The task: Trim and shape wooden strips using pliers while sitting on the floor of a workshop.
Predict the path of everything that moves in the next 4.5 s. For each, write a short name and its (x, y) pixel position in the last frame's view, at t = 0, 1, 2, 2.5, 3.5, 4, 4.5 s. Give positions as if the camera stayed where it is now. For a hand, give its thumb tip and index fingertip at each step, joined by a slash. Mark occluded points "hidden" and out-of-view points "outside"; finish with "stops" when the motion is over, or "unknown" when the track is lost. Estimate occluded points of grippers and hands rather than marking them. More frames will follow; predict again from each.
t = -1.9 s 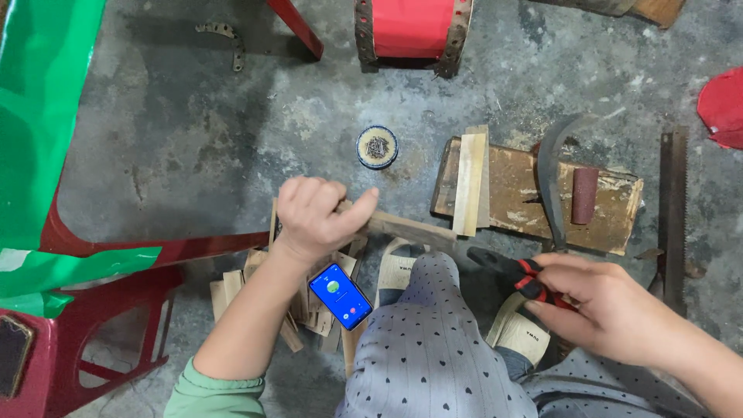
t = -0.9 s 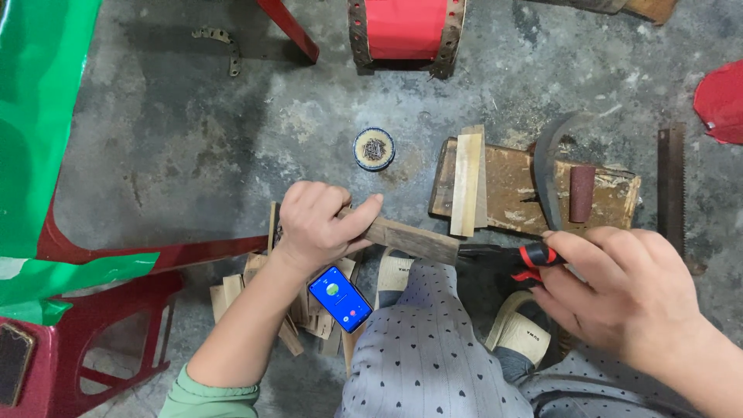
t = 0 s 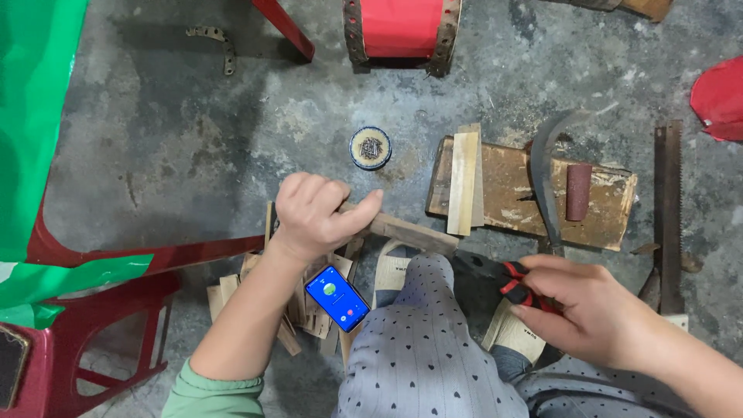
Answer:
red and black pliers: (506, 279) (533, 259) (518, 252) (529, 245) (533, 265) (534, 258) (539, 257)
gray-brown wooden strip: (397, 228) (394, 238) (393, 237) (403, 230) (403, 219) (411, 225) (414, 227)
left hand: (368, 186)/(380, 197) (377, 263)/(397, 215) (373, 264)/(395, 216) (387, 248)/(401, 209) (398, 223)/(393, 183) (399, 238)/(400, 188) (396, 248)/(401, 188)
right hand: (516, 306)/(544, 318) (547, 277)/(574, 276) (542, 268)/(572, 276) (571, 267)/(577, 272) (538, 295)/(546, 278) (550, 278)/(576, 280) (559, 274)/(583, 281)

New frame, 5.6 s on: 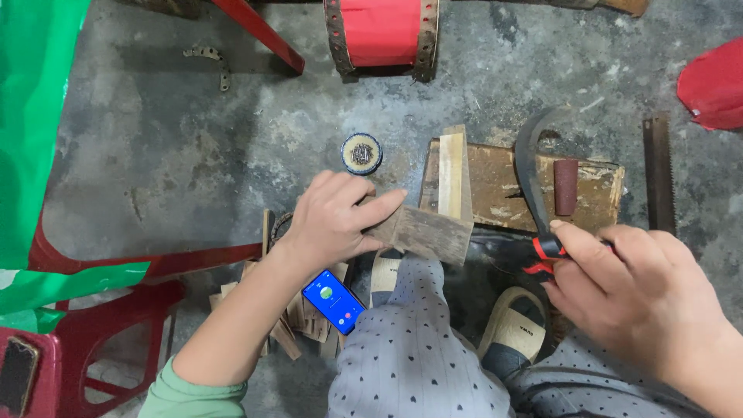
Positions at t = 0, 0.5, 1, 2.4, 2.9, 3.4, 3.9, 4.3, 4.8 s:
red and black pliers: (529, 253) (533, 267) (612, 238) (486, 224) (505, 240) (524, 272) (497, 248) (498, 244) (497, 256)
gray-brown wooden strip: (410, 228) (412, 226) (296, 140) (387, 231) (394, 233) (372, 212) (388, 224) (392, 227) (393, 227)
left hand: (410, 241)/(397, 195) (404, 255)/(405, 189) (308, 171)/(279, 132) (363, 233)/(381, 232) (380, 242)/(388, 221) (365, 243)/(357, 181) (380, 253)/(372, 192) (381, 255)/(374, 195) (385, 253)/(379, 196)
right hand: (551, 268)/(576, 277) (537, 298)/(564, 294) (613, 269)/(637, 276) (539, 236)/(545, 241) (567, 245)/(553, 261) (545, 306)/(555, 298) (517, 274)/(538, 270) (517, 269)/(544, 269) (513, 286)/(525, 274)

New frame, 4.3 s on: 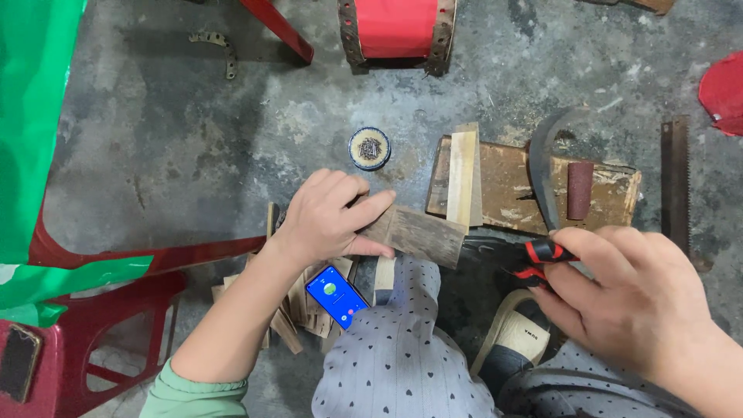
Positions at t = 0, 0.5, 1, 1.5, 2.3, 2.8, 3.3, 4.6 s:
red and black pliers: (522, 258) (517, 268) (527, 239) (511, 188) (492, 179) stops
gray-brown wooden strip: (404, 229) (406, 230) (348, 164) (359, 163) (462, 162) (532, 143) (513, 183) (528, 183)
left hand: (392, 258)/(386, 195) (396, 256)/(391, 197) (348, 193)/(339, 144) (333, 153)/(382, 147) (378, 179)/(385, 160) (335, 307)/(321, 303) (359, 282)/(307, 293) (345, 351)/(341, 338)
right hand: (533, 279)/(561, 279) (527, 295)/(540, 282) (542, 275)/(548, 282) (501, 214)/(516, 209) (483, 182)/(466, 178) (557, 170)/(546, 170) (550, 203)/(537, 205) (538, 204)/(527, 199)

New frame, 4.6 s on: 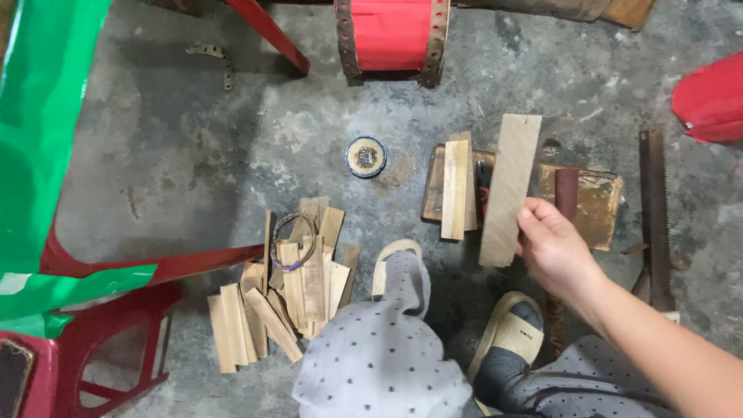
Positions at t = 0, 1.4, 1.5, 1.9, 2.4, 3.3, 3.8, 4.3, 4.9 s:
red and black pliers: (484, 188) (504, 184) (500, 179) (434, 197) (440, 191) (447, 193) (483, 212) (494, 214) (531, 213)
gray-brown wooden strip: (510, 190) (378, 223) (379, 221) (374, 229) (368, 231) (369, 229) (384, 226) (390, 218) (332, 164)
left hand: (337, 360)/(332, 347) (353, 242)/(379, 247) (352, 237)/(378, 248) (350, 240)/(363, 254) (354, 251)/(363, 220) (354, 249)/(361, 218) (366, 248)/(371, 209) (375, 244)/(372, 186) (312, 170)/(358, 171)
right hand: (520, 211)/(510, 206) (515, 217)/(520, 223) (508, 214)/(520, 213) (467, 252)/(477, 238) (497, 233)/(514, 230) (501, 226)/(513, 226) (533, 246)/(517, 236) (500, 258)/(509, 248) (532, 246)/(545, 249)

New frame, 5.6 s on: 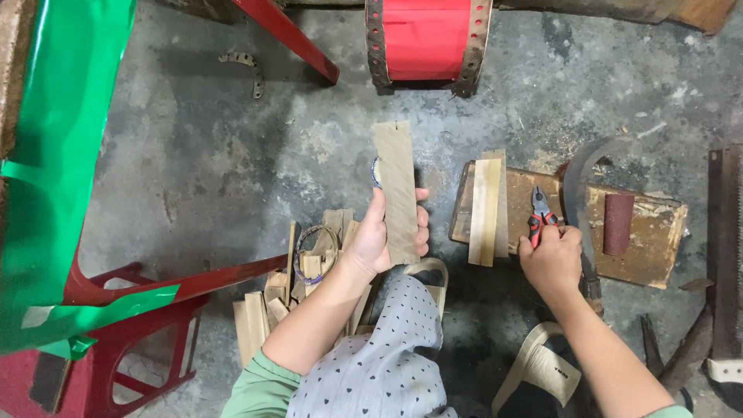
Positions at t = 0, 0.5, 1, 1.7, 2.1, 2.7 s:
gray-brown wooden strip: (397, 193) (439, 211) (514, 215) (517, 184) (513, 177) (506, 177)
pale yellow wooden strip: (484, 212) (484, 212) (483, 216) (479, 170) (476, 169) (471, 171)
left hand: (375, 189)/(427, 194) (435, 208)/(448, 207) (476, 260)/(467, 255) (458, 228)/(457, 225) (450, 230)/(450, 228) (445, 230)/(443, 230)
right hand: (526, 241)/(546, 235) (450, 245)/(457, 228) (504, 239)/(509, 232) (506, 216)/(508, 210) (501, 211)/(503, 203) (495, 213)/(496, 203)

